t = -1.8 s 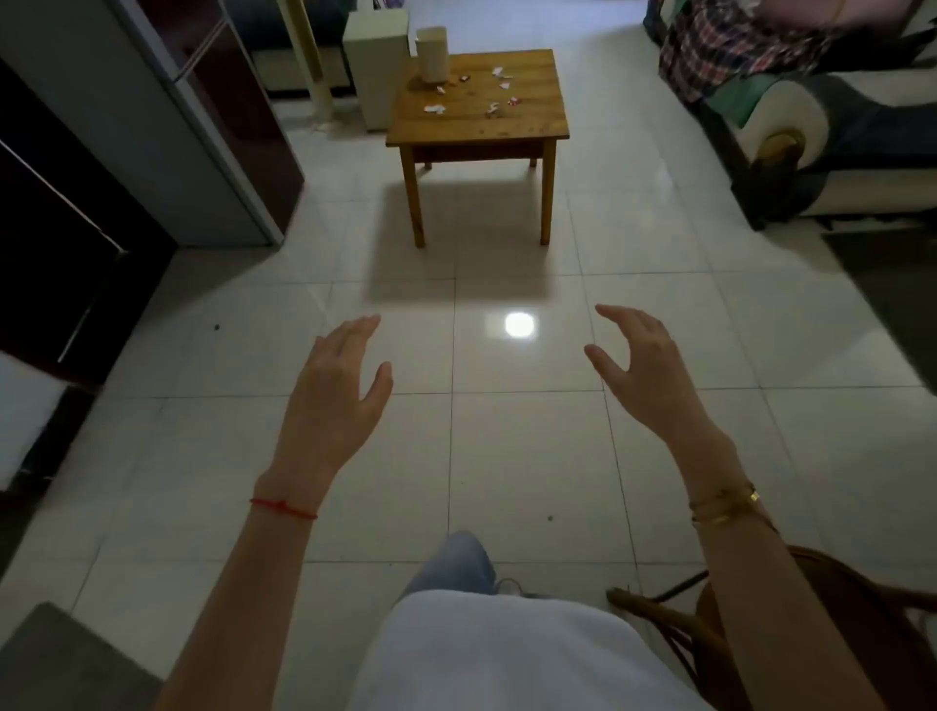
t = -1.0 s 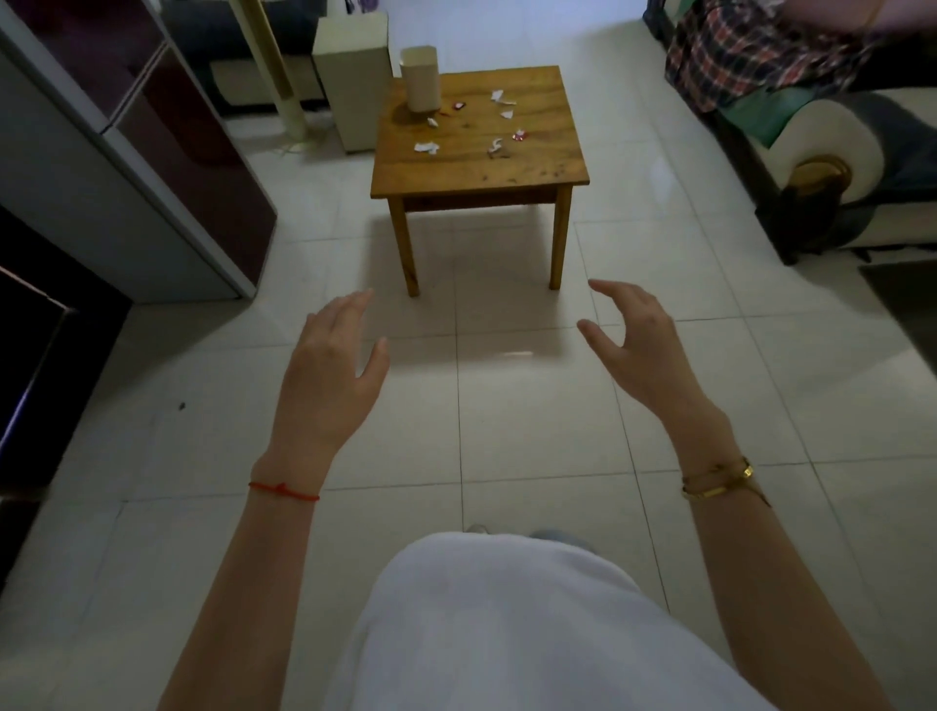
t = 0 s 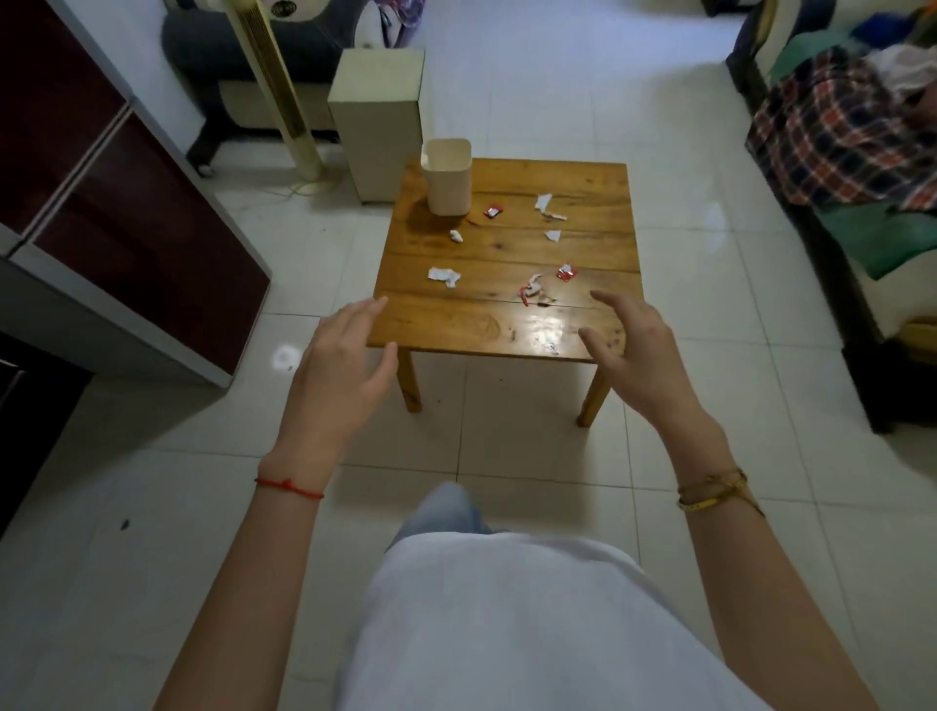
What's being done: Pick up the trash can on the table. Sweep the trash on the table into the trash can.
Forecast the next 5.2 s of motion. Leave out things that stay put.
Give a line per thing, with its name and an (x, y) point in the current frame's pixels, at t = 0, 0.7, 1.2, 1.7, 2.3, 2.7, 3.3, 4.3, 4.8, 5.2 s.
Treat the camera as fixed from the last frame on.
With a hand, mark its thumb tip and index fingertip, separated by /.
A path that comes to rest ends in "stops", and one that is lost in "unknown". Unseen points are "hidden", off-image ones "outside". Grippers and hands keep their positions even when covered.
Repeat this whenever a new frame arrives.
small cream trash can: (448, 176) (448, 176) (448, 176) (448, 176) (446, 180) (449, 191) (488, 286) (521, 386) (514, 393) (510, 392)
twisted white paper strip: (533, 284) (533, 284) (533, 284) (533, 284) (533, 284) (533, 284) (533, 284) (533, 284) (530, 292) (518, 320)
torn red wrapper strip: (524, 296) (524, 296) (524, 296) (524, 296) (524, 296) (524, 296) (524, 296) (524, 296) (513, 307) (508, 338)
left hand: (391, 342)/(382, 296) (389, 130)/(389, 108) (410, 114)/(403, 105) (430, 163)/(416, 165) (422, 170)/(425, 173) (422, 182)/(426, 184) (459, 281)/(462, 279) (497, 385)/(497, 380) (490, 392)/(492, 385) (488, 391)/(485, 385)
right hand: (584, 331)/(593, 294) (501, 145)/(511, 129) (498, 128)/(507, 119) (503, 156)/(510, 151) (495, 175)/(503, 171) (506, 190)/(514, 184) (546, 257)/(550, 246) (534, 296)/(535, 277) (520, 318)/(517, 299) (518, 346)/(512, 328)

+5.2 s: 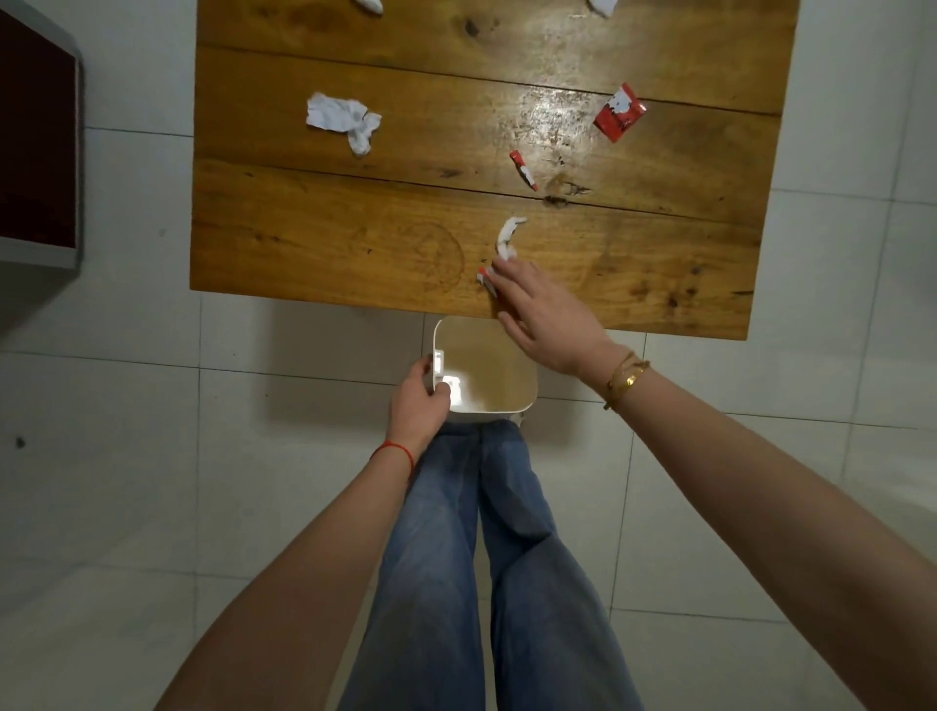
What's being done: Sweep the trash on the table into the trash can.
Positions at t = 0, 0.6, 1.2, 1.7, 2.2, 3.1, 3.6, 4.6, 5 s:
small cream trash can: (485, 368) (466, 361) (432, 357) (430, 351) (429, 350) (469, 398) (612, 445) outside outside
large crumpled white tissue: (344, 119) (344, 119) (344, 119) (344, 119) (365, 223) (451, 417) hidden hidden hidden
torn red wrapper strip: (485, 280) (470, 360) (451, 355) (419, 341) (420, 340) (450, 388) (571, 426) outside outside
red and white wrapper strip: (523, 169) (513, 159) (467, 267) (436, 341) (435, 341) (486, 433) (629, 515) outside outside
left hand: (443, 385)/(441, 359) (423, 380)/(420, 344) (403, 367)/(399, 338) (384, 361)/(376, 330) (384, 356)/(377, 330) (415, 420)/(414, 381) (554, 450)/(542, 390) outside outside
right hand: (501, 312)/(492, 266) (507, 224)/(513, 171) (456, 357)/(432, 321) (375, 176)/(365, 121) (400, 269)/(380, 229) (529, 390)/(532, 344) (734, 486)/(754, 427) outside outside

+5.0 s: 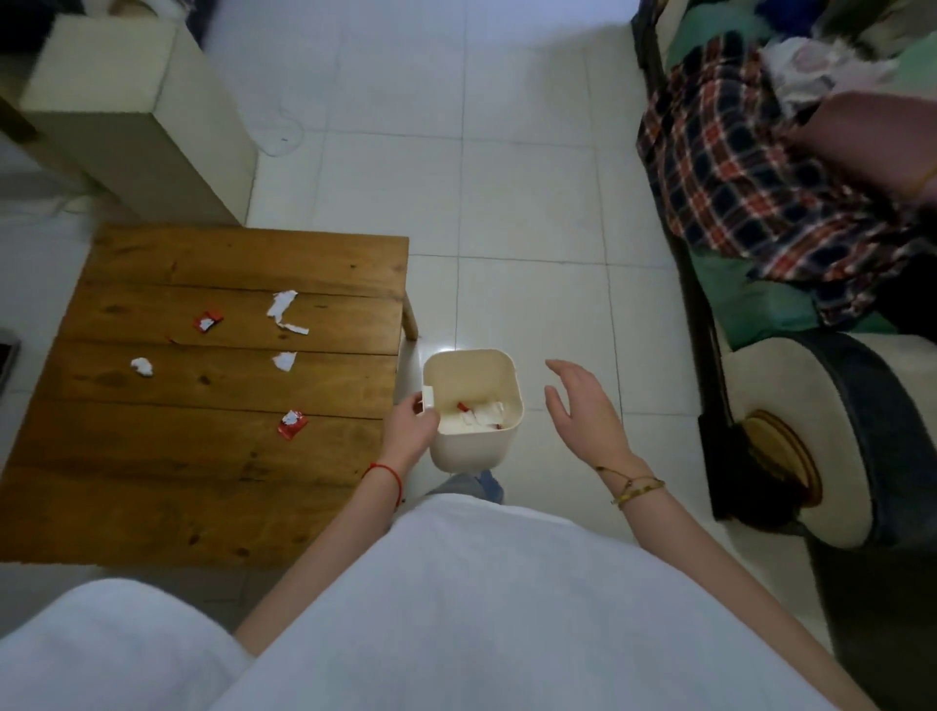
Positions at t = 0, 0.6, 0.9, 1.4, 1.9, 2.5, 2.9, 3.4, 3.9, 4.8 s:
small cream trash can: (473, 406) (429, 338) (433, 353) (430, 384) (425, 388) (425, 397) (421, 403) (427, 399) (425, 372) (429, 377)
red and white candy wrapper: (291, 424) (291, 424) (291, 424) (291, 424) (291, 424) (291, 424) (284, 423) (429, 407) (427, 389) (441, 389)
torn red wrapper strip: (464, 408) (418, 343) (427, 359) (424, 393) (417, 400) (415, 405) (413, 415) hidden hidden hidden
red and white wrapper strip: (496, 425) (454, 339) (456, 342) (444, 376) (434, 382) (432, 385) (429, 394) (432, 379) (434, 365) hidden
left hand: (432, 411)/(436, 396) (411, 365)/(396, 357) (430, 383)/(409, 382) (432, 411)/(411, 415) (430, 416)/(412, 416) (427, 419)/(411, 425) (427, 433)/(407, 436) (429, 417)/(412, 421) (427, 397)/(411, 400) (436, 393)/(422, 395)
right hand: (552, 389)/(553, 364) (440, 267)/(427, 258) (408, 278)/(392, 273) (334, 332)/(312, 329) (309, 358)/(284, 357) (385, 387)/(367, 398) (315, 410)/(284, 413) (420, 378)/(398, 391) (302, 312)/(276, 297) (442, 361)/(424, 368)

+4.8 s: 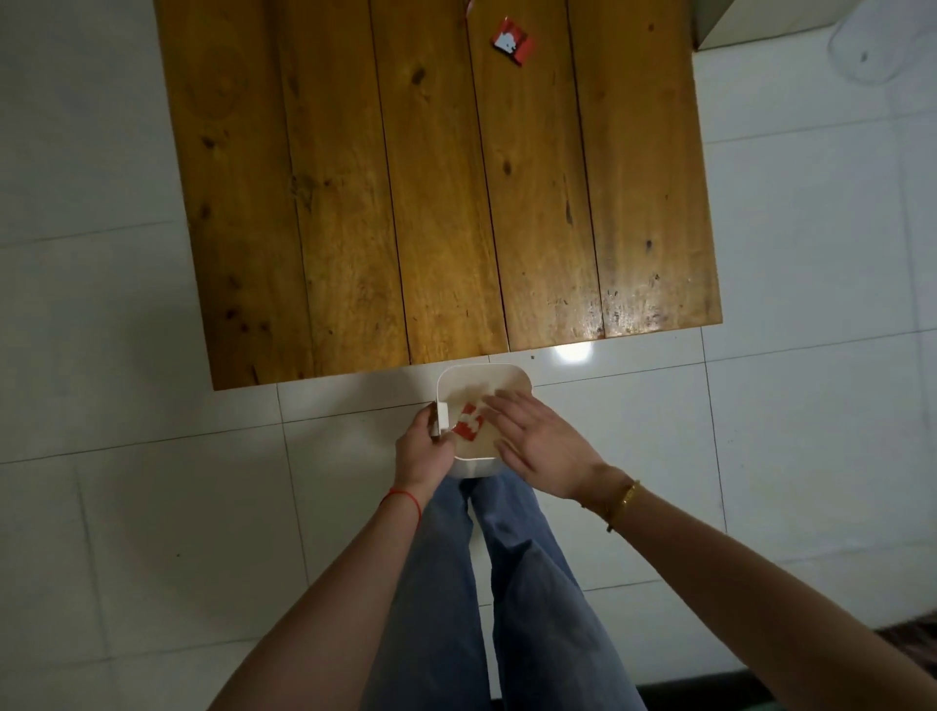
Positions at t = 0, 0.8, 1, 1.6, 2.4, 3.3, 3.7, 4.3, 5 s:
small cream trash can: (477, 415) (519, 445) (587, 446) outside outside outside outside outside outside
long torn white paper: hidden (503, 431) (572, 429) outside outside hidden hidden hidden hidden
red and white candy wrapper: (466, 430) (482, 457) (545, 456) outside outside outside outside outside (729, 9)
red and white wrapper strip: hidden (539, 484) (606, 498) outside outside outside outside outside outside
left hand: (450, 434)/(450, 408) (453, 455)/(466, 410) (521, 444)/(533, 398) outside outside outside outside outside (744, 16)/(701, 42)
right hand: (498, 441)/(486, 408) (635, 487)/(647, 439) (731, 515)/(742, 465) outside outside outside outside outside outside/(514, 22)

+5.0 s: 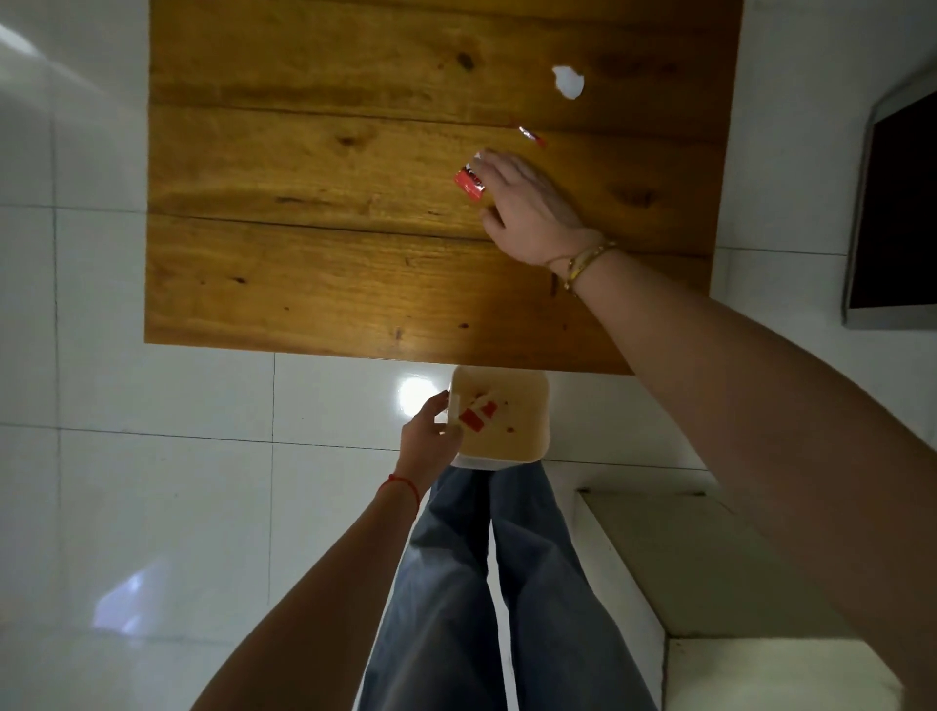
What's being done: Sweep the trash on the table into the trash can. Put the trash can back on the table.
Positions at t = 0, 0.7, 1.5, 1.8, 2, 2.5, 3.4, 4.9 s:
small cream trash can: (499, 416) (502, 410) (500, 412) (521, 412) (525, 411) (533, 409) (521, 442) outside
small white paper wad: (568, 82) (568, 82) (568, 82) (568, 82) (568, 82) (554, 107) hidden hidden
red and white candy wrapper: (471, 419) (477, 405) (484, 405) (493, 411) (498, 407) (505, 402) (496, 456) outside
red and white candy wrapper: (471, 182) hidden hidden (520, 398) (524, 395) (531, 392) (522, 434) (449, 17)
red and white wrapper strip: (509, 430) (517, 413) (529, 418) (534, 419) (540, 415) hidden hidden hidden
left hand: (454, 427)/(455, 393) (462, 405)/(458, 380) (472, 410)/(466, 383) (477, 421)/(473, 388) (483, 417)/(478, 385) (491, 411)/(483, 380) (479, 465)/(475, 427) outside
right hand: (488, 209)/(476, 160) (514, 346)/(494, 321) (519, 397)/(499, 364) (544, 316)/(531, 275) (572, 182)/(579, 129) (554, 146)/(557, 116) (561, 428)/(555, 382) (548, 51)/(569, 41)

